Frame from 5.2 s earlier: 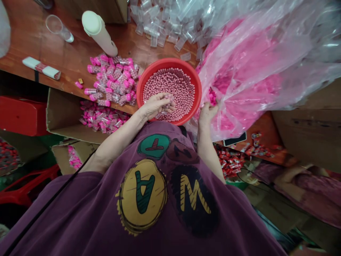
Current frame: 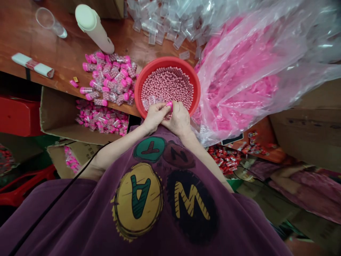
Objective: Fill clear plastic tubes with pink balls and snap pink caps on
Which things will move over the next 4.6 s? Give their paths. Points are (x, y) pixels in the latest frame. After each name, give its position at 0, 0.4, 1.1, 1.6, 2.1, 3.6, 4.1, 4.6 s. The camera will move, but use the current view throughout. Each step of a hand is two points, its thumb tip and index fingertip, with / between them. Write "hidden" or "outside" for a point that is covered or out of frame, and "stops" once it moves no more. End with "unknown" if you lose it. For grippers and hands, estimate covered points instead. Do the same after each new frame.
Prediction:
clear plastic tube: (168, 112) (168, 112) (156, 107) hidden hidden hidden hidden hidden
pink cap: (169, 105) (170, 105) (158, 102) hidden hidden hidden hidden hidden
clear plastic tube: hidden hidden hidden (163, 108) (163, 107) (177, 99) (171, 102) (164, 104)
left hand: (174, 104)/(171, 108) (174, 104)/(171, 109) (158, 101)/(158, 103) (97, 114)/(98, 117) (125, 84)/(126, 82) (174, 102)/(178, 97) (172, 98)/(174, 102) (172, 88)/(172, 101)
right hand: (162, 114)/(167, 104) (162, 115)/(167, 102) (160, 114)/(167, 99) (162, 114)/(165, 106) (163, 111)/(162, 104) (181, 105)/(177, 104) (176, 104)/(172, 96) (172, 100)/(171, 97)

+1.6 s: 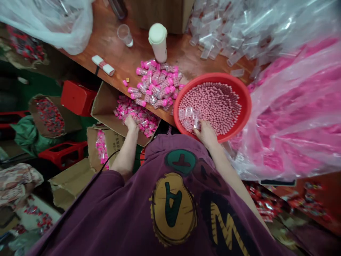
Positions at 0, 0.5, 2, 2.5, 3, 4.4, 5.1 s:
clear plastic tube: (196, 123) (196, 122) (215, 118) (211, 121) (202, 121) (208, 122) (206, 124)
left hand: (134, 113)/(135, 116) (168, 94)/(169, 92) (212, 120)/(217, 116) (214, 116)/(214, 121) (216, 107)/(212, 120) (208, 130)/(217, 121) (204, 129)/(214, 123)
right hand: (194, 128)/(198, 121) (195, 125)/(196, 118) (220, 126)/(215, 123) (216, 124)/(215, 116) (212, 119)/(212, 116) (214, 121)/(212, 116) (211, 122)/(210, 118)

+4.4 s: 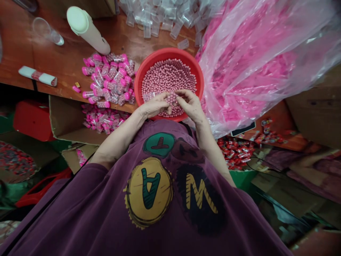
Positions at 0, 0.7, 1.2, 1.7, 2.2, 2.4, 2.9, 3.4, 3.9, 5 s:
left hand: (172, 107)/(178, 95) (170, 107)/(178, 99) (171, 108)/(176, 97) (173, 103)/(174, 99) (172, 99)/(172, 98) (173, 101)/(172, 100) (173, 104)/(173, 100) (171, 100)/(171, 101) (171, 87)/(170, 98) (171, 93)/(168, 100)
right hand: (174, 96)/(173, 93) (173, 99)/(172, 95) (173, 98)/(172, 96) (173, 98)/(171, 95) (174, 99)/(171, 96) (174, 102)/(171, 96) (173, 103)/(170, 98) (172, 103)/(169, 98) (168, 106)/(171, 103) (206, 102)/(201, 102)

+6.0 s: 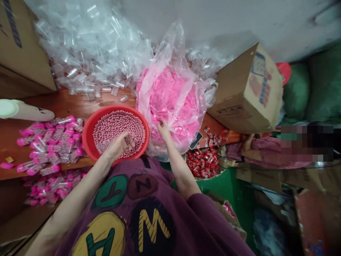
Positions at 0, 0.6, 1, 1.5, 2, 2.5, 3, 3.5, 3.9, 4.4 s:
clear plastic tube: (129, 141) (125, 135) (123, 140) (121, 146) (121, 154) (126, 150) (129, 146) (113, 152) hidden hidden
pink cap: (159, 123) (130, 130) (123, 134) (123, 139) (123, 147) (127, 143) (129, 142) (111, 146) hidden hidden
clear plastic tube: hidden hidden hidden hidden hidden hidden hidden (103, 142) (96, 144) (110, 146)
left hand: (130, 130)/(132, 136) (129, 134)/(123, 131) (128, 138)/(127, 140) (127, 144)/(124, 147) (125, 153)/(125, 154) (126, 141)/(125, 148) (132, 148)/(128, 144) (113, 146)/(113, 151) (61, 140)/(59, 137) (112, 148)/(114, 143)
right hand: (155, 118)/(155, 117) (133, 137)/(134, 133) (126, 139)/(125, 133) (127, 145)/(123, 141) (121, 140)/(121, 132) (119, 161)/(123, 137) (125, 154)/(123, 137) (109, 156)/(111, 147) (88, 150)/(94, 151) (151, 146)/(154, 142)

